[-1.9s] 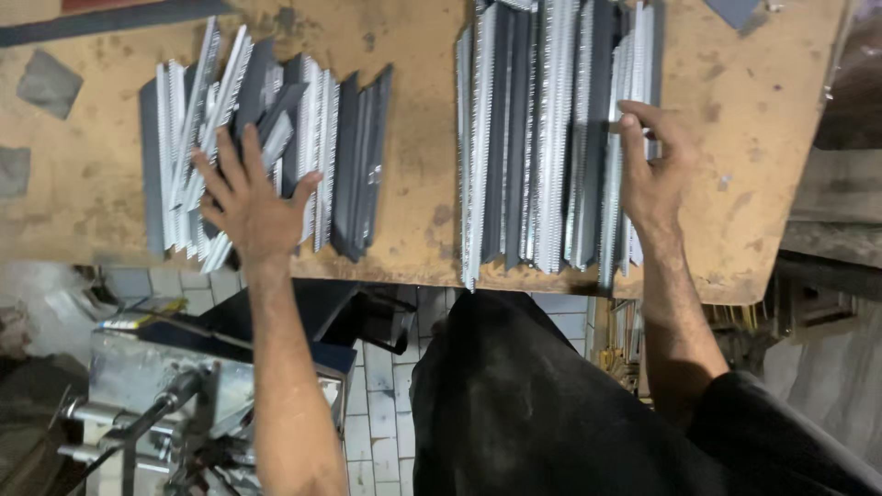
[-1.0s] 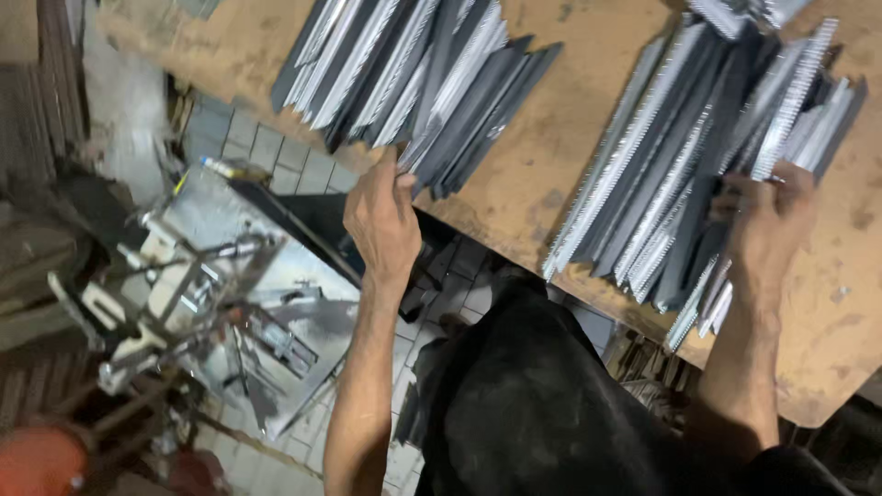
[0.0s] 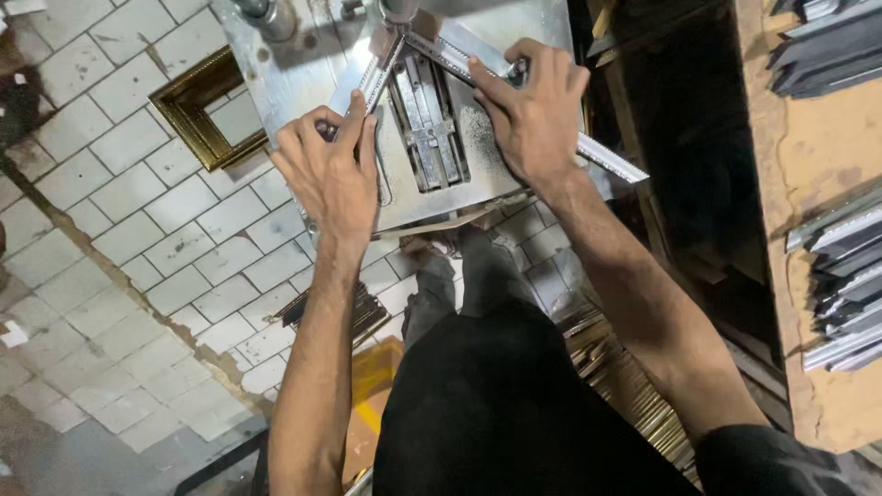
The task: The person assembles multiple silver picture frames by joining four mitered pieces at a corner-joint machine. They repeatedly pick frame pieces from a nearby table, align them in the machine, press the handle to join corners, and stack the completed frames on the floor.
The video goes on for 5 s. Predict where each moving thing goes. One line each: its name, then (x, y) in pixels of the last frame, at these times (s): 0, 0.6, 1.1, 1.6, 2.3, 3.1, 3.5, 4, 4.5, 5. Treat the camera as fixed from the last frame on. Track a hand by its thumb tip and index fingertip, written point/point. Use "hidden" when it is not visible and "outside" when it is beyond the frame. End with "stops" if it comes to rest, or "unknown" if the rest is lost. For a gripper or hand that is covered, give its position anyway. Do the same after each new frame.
short silver frame piece: (378, 80) (376, 86) (380, 93) (370, 87) outside hidden hidden hidden hidden hidden
long silver frame piece: (524, 109) (530, 114) (531, 115) (527, 113) outside (876, 138) stops
short silver frame piece: hidden hidden hidden hidden hidden outside (412, 128) (367, 82) stops
long silver frame piece: hidden hidden hidden hidden hidden (838, 315) outside (538, 118) (519, 114) (520, 110)
left hand: (374, 119)/(356, 95) (375, 121)/(358, 100) (381, 130)/(367, 108) (369, 114)/(355, 96) (653, 156)/(664, 130) outside (396, 181)/(391, 154) (362, 113)/(347, 88) (372, 128)/(358, 104) (374, 112)/(359, 89)
right hand: (483, 104)/(476, 78) (483, 94)/(476, 67) (471, 94)/(483, 88) (467, 80)/(480, 66) (876, 185)/outside outside (874, 247)/(881, 252) (482, 104)/(482, 75) (467, 95)/(463, 66) (461, 81)/(477, 70)

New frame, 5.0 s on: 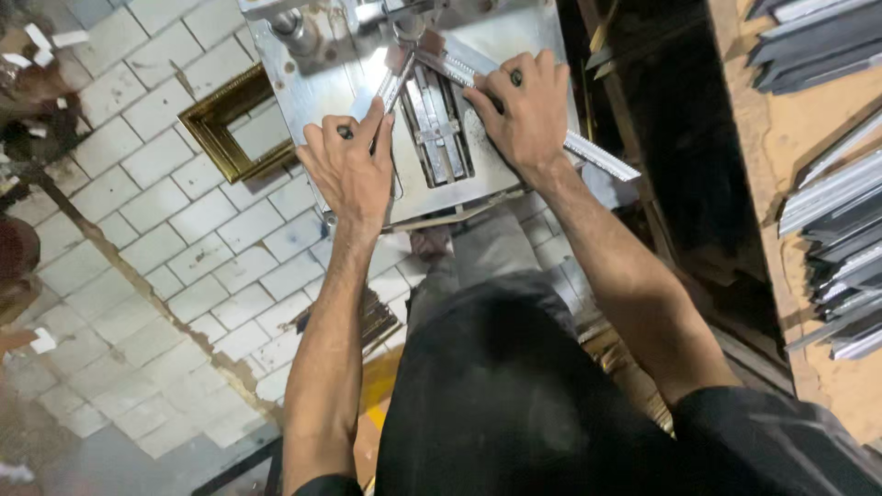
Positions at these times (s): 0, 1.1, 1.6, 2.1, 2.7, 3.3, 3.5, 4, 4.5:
long silver frame piece: (843, 146) (843, 146) hidden hidden (510, 242) (511, 251) (506, 243) (511, 249) (510, 237)
short silver frame piece: (389, 96) (371, 280) (372, 330) (373, 377) (374, 312) (371, 314) (372, 313) stops
long silver frame piece: (524, 116) (487, 243) (413, 224) (327, 208) (354, 159) (357, 162) (354, 156) (356, 170) (358, 156)
left hand: (390, 122)/(377, 102) (424, 237)/(424, 205) (362, 250)/(348, 219) (321, 253)/(304, 228) (365, 170)/(357, 138) (390, 127)/(371, 103) (392, 115)/(365, 89) (395, 121)/(382, 103) (391, 186)/(351, 178)
right hand: (469, 92)/(483, 81) (545, 249)/(558, 214) unknown

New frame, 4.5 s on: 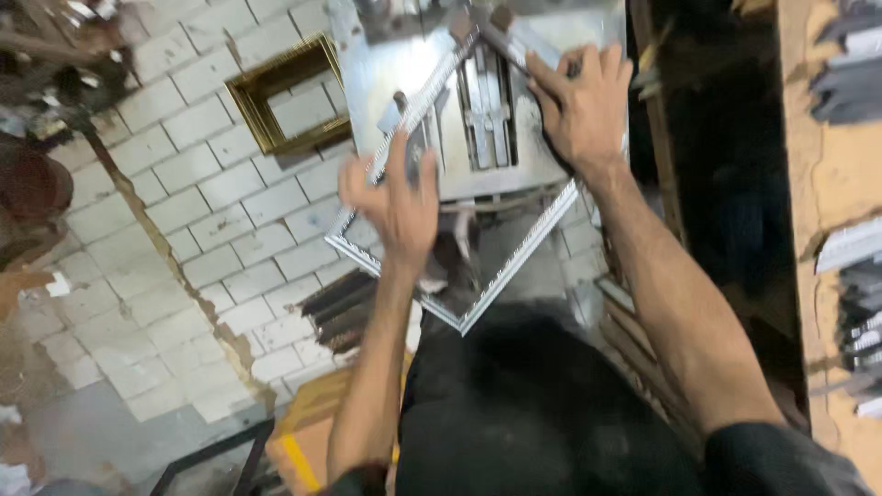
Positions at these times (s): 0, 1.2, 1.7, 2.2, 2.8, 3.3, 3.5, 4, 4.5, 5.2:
short silver frame piece: (537, 72) (365, 315) (399, 292) (392, 287) (394, 288) (398, 295) (386, 312) outside hidden hidden
long silver frame piece: (535, 237) (383, 190) (400, 143) (400, 141) (398, 148) (400, 134) (385, 168) outside hidden hidden
short silver frame piece: (394, 282) (542, 150) (542, 87) (538, 86) (543, 98) (537, 90) (511, 130) hidden hidden hidden
long silver frame piece: (402, 134) (516, 296) (539, 240) (532, 242) (533, 246) (511, 248) (492, 275) outside hidden hidden
left hand: (429, 169)/(393, 154) (508, 77)/(489, 68) (434, 126)/(420, 106) (442, 103)/(427, 83) (441, 113)/(432, 96) (394, 159)/(355, 118) (359, 207)/(324, 199) (500, 124)/(460, 95) (462, 136)/(434, 116) (616, 154)/(616, 120)
right hand: (534, 86)/(527, 57) (513, 286)/(515, 296) (545, 113)/(550, 87) (538, 96)/(535, 74) (531, 107)/(532, 89) (523, 114)/(532, 83) (511, 236)/(509, 206) outside outside (879, 136)/outside

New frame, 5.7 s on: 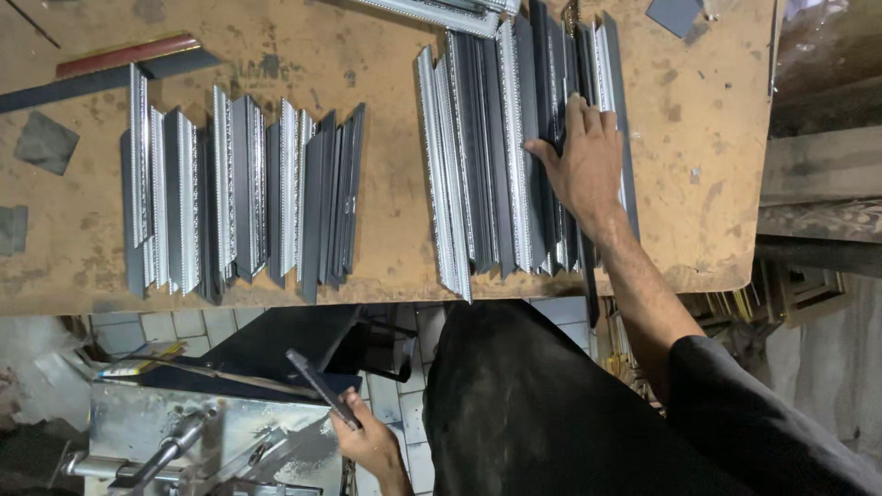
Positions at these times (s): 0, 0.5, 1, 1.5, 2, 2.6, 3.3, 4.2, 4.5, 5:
short silver frame piece: (324, 389) (341, 469) outside (247, 477) (247, 478) (251, 482) outside (273, 98) (273, 98) hidden
long silver frame piece: (582, 193) (614, 204) outside (286, 419) (285, 427) (291, 422) (305, 430) (442, 160) stops
long silver frame piece: hidden hidden hidden hidden hidden hidden hidden (607, 132) (619, 80) (362, 382)
left hand: (354, 394)/(354, 393) (368, 460)/(344, 461) outside (272, 478)/(253, 485) (270, 481)/(255, 486) (272, 483)/(258, 484) (295, 492)/(284, 494) (259, 198)/(230, 199) (251, 251)/(238, 258) outside
right hand: (533, 138)/(585, 87) (685, 26)/(637, 65) (399, 473)/(376, 452) (289, 399)/(262, 414) (277, 415)/(256, 422) (278, 421)/(276, 414) (346, 409)/(303, 406) (562, 132)/(584, 96) (633, 109)/(624, 93) (367, 392)/(329, 403)

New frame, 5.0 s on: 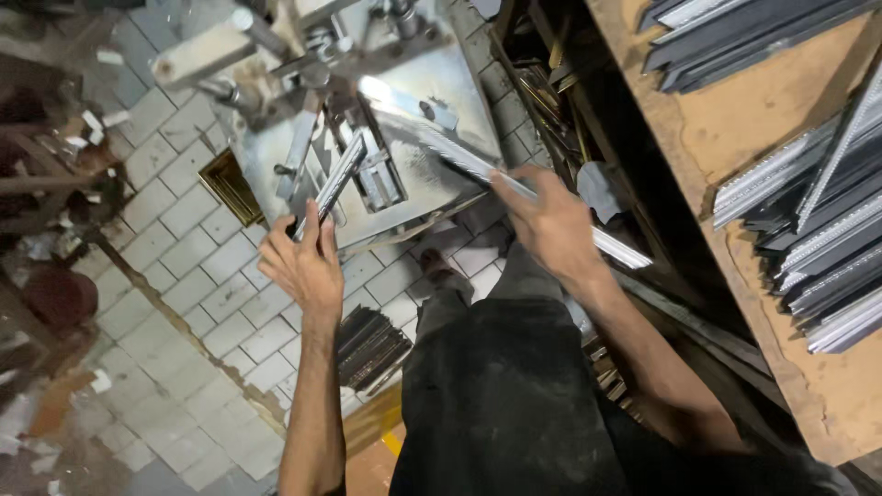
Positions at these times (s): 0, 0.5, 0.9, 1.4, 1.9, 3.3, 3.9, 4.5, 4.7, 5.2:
short silver frame piece: hidden hidden hidden hidden hidden hidden (445, 132) (417, 130) (420, 129) (427, 123)
long silver frame piece: (841, 145) (841, 145) (841, 145) (841, 145) (841, 145) hidden (467, 271) (450, 266) stops
short silver frame piece: (332, 186) (336, 138) (340, 137) (339, 141) (337, 144) (355, 408) (341, 333) (329, 333) (334, 335) (339, 335)
long silver frame piece: (531, 197) (460, 142) (462, 141) (464, 142) (471, 146) (264, 271) (313, 198) stops
left hand: (326, 225)/(311, 206) (340, 172)/(322, 155) (342, 166)/(327, 151) (343, 164)/(330, 149) (341, 162)/(332, 149) (287, 302)/(255, 292) (314, 226)/(308, 199) (341, 170)/(325, 152) (344, 168)/(329, 151) (345, 158)/(332, 146)
right hand: (514, 209)/(495, 178) (417, 130)/(404, 110) (417, 129)/(405, 109) (414, 128)/(420, 117) (412, 132)/(417, 115) unknown

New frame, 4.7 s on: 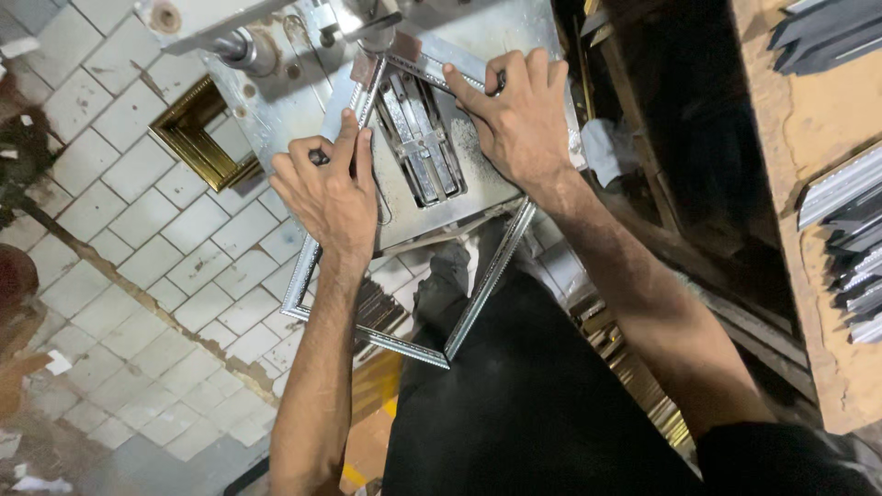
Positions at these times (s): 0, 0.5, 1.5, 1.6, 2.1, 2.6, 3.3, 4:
short silver frame piece: (462, 91) (469, 85) (483, 75) (467, 60) (356, 335) (358, 360) (371, 341) (374, 335)
long silver frame piece: (502, 258) (502, 259) (510, 235) (507, 235) (493, 307) (336, 234) (337, 186) (334, 192)
short silver frame piece: (367, 336) (368, 333) (369, 310) (372, 304) (401, 180) (490, 143) (471, 92) (477, 88)
long silver frame piece: (336, 182) (335, 178) (336, 166) (335, 158) (272, 250) (499, 292) (506, 257) (506, 252)
left hand: (367, 138)/(348, 116) (369, 126)/(352, 111) (448, 321)/(442, 317) (454, 327)/(461, 318) (248, 329)/(255, 309) (416, 78)/(394, 81) (376, 137)/(356, 115) (375, 121)/(301, 91)
right hand: (471, 103)/(452, 74) (460, 93)/(474, 86) (463, 70)/(477, 52) (471, 77)/(468, 49) (463, 224)/(471, 200) (530, 243)/(535, 228) (489, 119)/(475, 92) (473, 100)/(470, 78)

